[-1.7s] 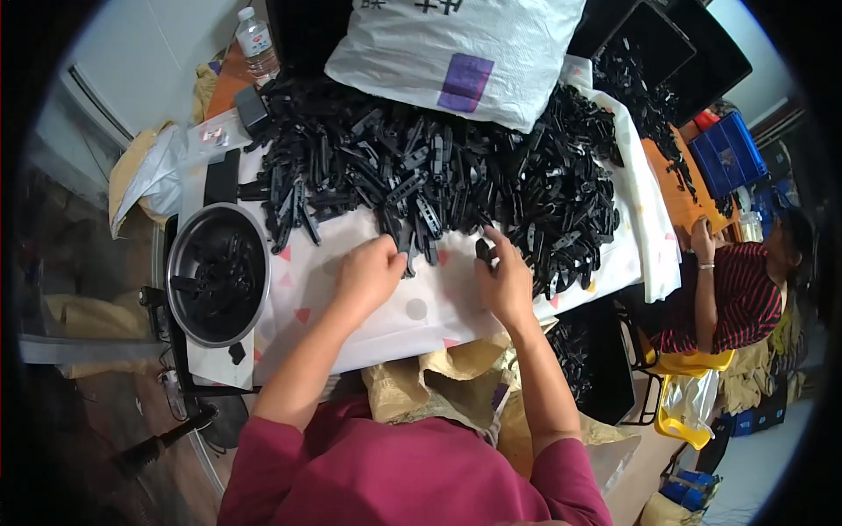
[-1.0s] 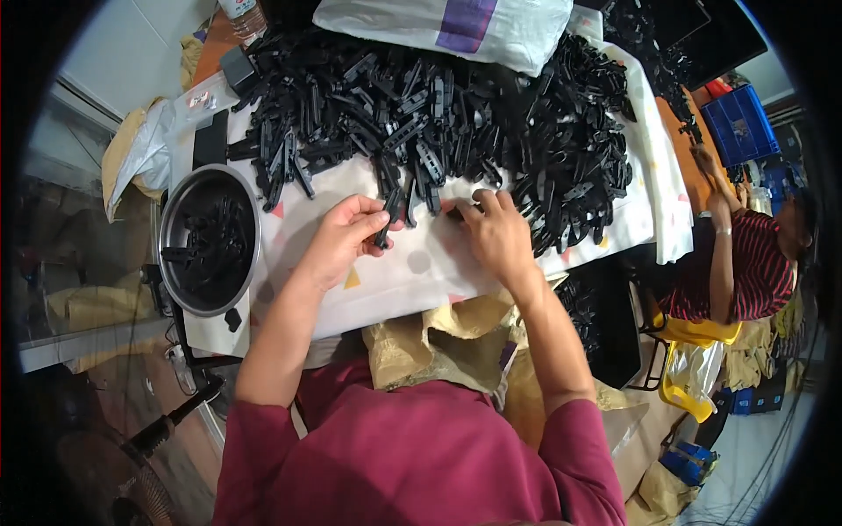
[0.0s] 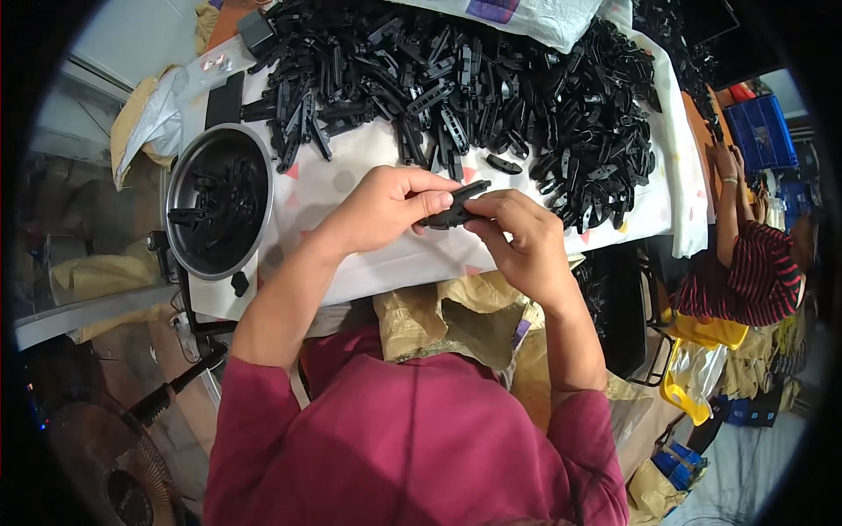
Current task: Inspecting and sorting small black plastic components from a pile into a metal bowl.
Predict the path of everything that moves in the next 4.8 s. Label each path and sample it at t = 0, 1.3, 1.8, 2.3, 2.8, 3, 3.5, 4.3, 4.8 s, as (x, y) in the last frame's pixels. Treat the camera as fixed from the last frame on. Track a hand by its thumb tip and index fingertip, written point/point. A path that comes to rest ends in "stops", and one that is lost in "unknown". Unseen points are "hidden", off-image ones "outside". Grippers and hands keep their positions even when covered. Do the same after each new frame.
long black plastic clip: (455, 205) (390, 150) (411, 168) (426, 186) (438, 232) (437, 228) (436, 143) (413, 169) (405, 201)
small curved black plastic piece: (503, 164) (496, 184) (483, 178) (459, 219) (468, 225) (469, 223) hidden hidden hidden
long black plastic clip: hidden (403, 185) (450, 182) (467, 203) (470, 213) (465, 221) hidden hidden hidden
small curved black plastic piece: hidden hidden hidden hidden hidden hidden (521, 146) (468, 184) (455, 213)
left hand: (449, 200)/(459, 191) (414, 162)/(410, 165) (443, 175)/(447, 174) (458, 205)/(459, 198) (459, 240)/(458, 203) (448, 241)/(455, 204) (452, 160)/(433, 140) (449, 179)/(439, 148) (443, 233)/(434, 193)
right hand: (481, 222)/(473, 201) (505, 185)/(504, 176) (499, 189)/(499, 177) (494, 229)/(486, 223) (486, 229)/(491, 207) (480, 234)/(485, 209) (515, 152)/(523, 136) (475, 193)/(475, 169) (454, 232)/(475, 200)

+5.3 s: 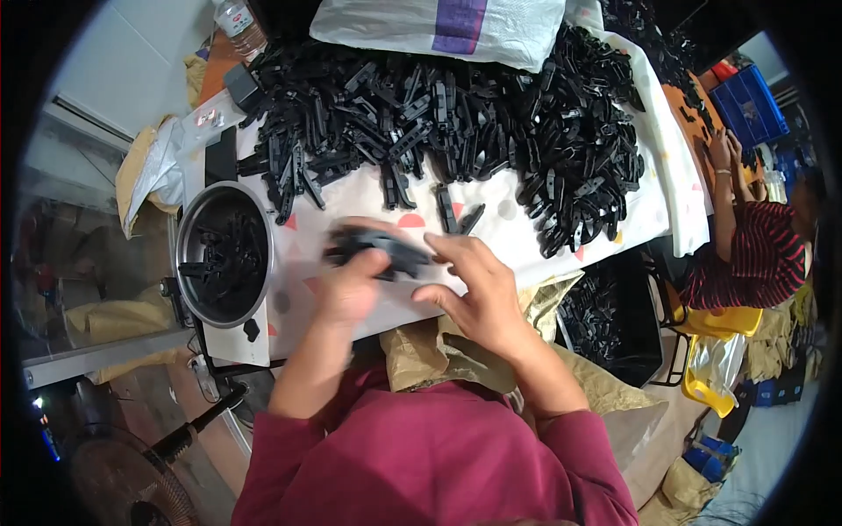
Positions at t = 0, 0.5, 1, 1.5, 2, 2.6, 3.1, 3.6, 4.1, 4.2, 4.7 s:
long black plastic clip: (446, 210) (446, 210) (431, 210) (446, 218) (439, 240) (412, 223) (417, 226) (424, 229) (435, 248) (417, 236) hidden
long black plastic clip: (470, 221) (470, 221) (470, 221) (470, 221) (470, 221) (470, 221) (471, 212) (468, 233) (460, 241) (430, 231) hidden
left hand: (371, 257)/(364, 225) (361, 217)/(355, 203) (437, 219)/(421, 214) (421, 202)/(432, 186) (448, 260)/(444, 220) (417, 207)/(422, 191) (460, 225)/(457, 218) (464, 233)/(466, 223) (444, 260)/(450, 228) (403, 246)/(401, 215) (306, 212)/(292, 201)
right hand: (428, 280)/(441, 238) (514, 214)/(506, 194) (531, 199)/(528, 193) (463, 240)/(457, 215) (462, 252)/(475, 226) (526, 193)/(531, 172) (515, 169)/(528, 160) (480, 251)/(486, 240) (464, 256)/(474, 221) (484, 228)/(496, 195) (534, 190)/(548, 186)

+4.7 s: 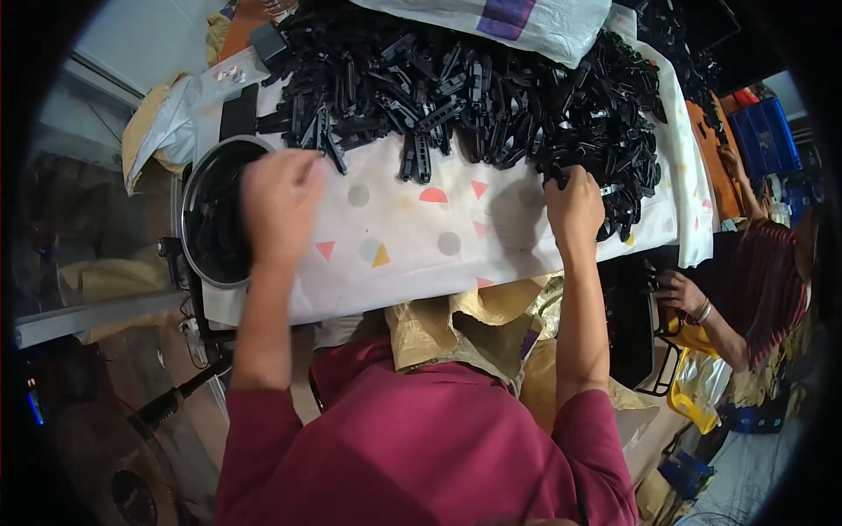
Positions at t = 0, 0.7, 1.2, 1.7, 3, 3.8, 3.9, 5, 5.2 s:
long black plastic clip: (422, 158) (473, 205) (473, 224) (407, 152) (451, 237) (436, 138) (437, 153) (422, 206) (364, 194)
small curved black plastic piece: hidden (537, 187) (537, 187) (523, 190) (476, 236) hidden hidden hidden hidden
small curved black plastic piece: hidden hidden hidden hidden hidden (489, 175) (486, 180) (451, 217) (395, 203)
left hand: (324, 172)/(310, 160) (460, 208)/(477, 189) (456, 240)/(470, 206) (406, 163)/(394, 149) (450, 255)/(457, 219) (472, 157)/(463, 125) (471, 167)/(463, 133) (428, 230)/(437, 187) (352, 193)/(361, 169)
right hand: (554, 179)/(567, 177) (487, 231)/(491, 214) (470, 242)/(490, 212) (516, 200)/(531, 181) (473, 253)/(484, 211) (497, 196)/(505, 158) (495, 199)/(502, 161) (454, 246)/(486, 206) (443, 245)/(476, 185)

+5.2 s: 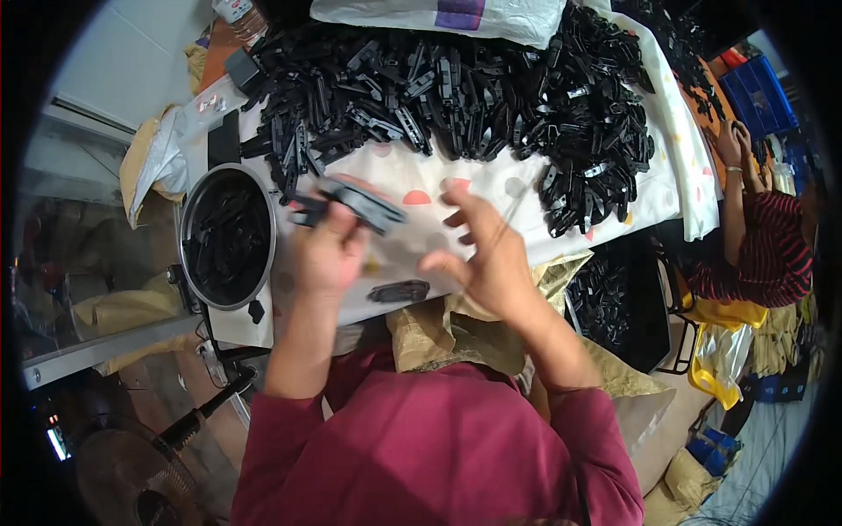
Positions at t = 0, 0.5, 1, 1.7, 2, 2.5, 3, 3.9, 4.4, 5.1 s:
long black plastic clip: (345, 208) (350, 312) hidden hidden hidden hidden hidden hidden hidden hidden
long black plastic clip: hidden hidden hidden hidden hidden hidden hidden (417, 193) (417, 196) (458, 229)
small curved black plastic piece: hidden hidden hidden hidden hidden hidden hidden (480, 211) (482, 192) (473, 213)
left hand: (331, 209)/(340, 183) (378, 319)/(374, 303) (405, 294)/(403, 280) (270, 231)/(246, 205) (401, 122)/(398, 99) (420, 107)/(413, 69) (420, 194)/(413, 171) (414, 198)/(400, 187) (378, 190)/(374, 187) (454, 221)/(462, 204)
right hand: (428, 249)/(454, 186) (463, 203)/(464, 190) (471, 211)/(469, 205) (509, 167)/(508, 155) (547, 108)/(559, 83) (533, 108)/(548, 93) (478, 161)/(486, 142) (470, 213)/(484, 212) (489, 205)/(492, 190) (477, 240)/(478, 226)

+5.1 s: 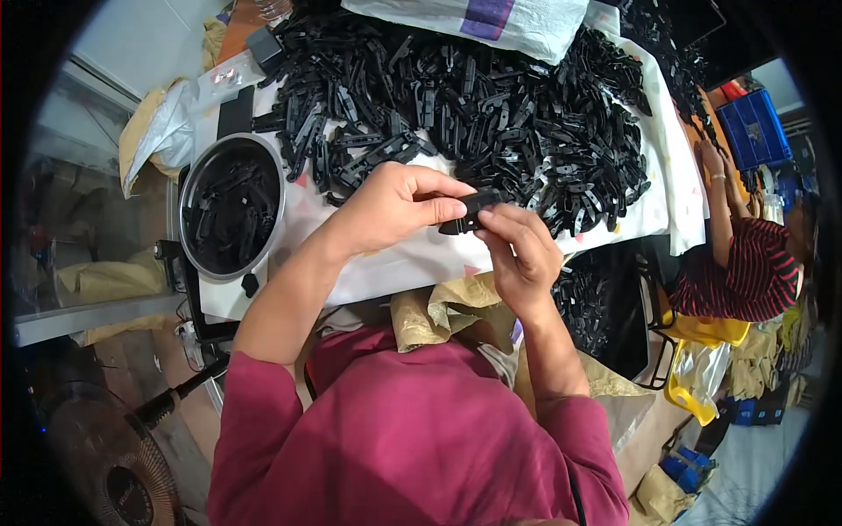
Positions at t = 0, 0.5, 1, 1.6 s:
long black plastic clip: (463, 217) (446, 257) (423, 219) (423, 182)
small curved black plastic piece: (479, 204) (450, 257) hidden hidden
small curved black plastic piece: hidden (454, 213) (447, 217) (474, 222)
left hand: (460, 209)/(468, 196) (436, 271)/(439, 242) (416, 236)/(422, 207) (459, 195)/(458, 191)
right hand: (480, 230)/(484, 214) (452, 267)/(460, 237) (453, 241)/(455, 211) (486, 225)/(487, 205)

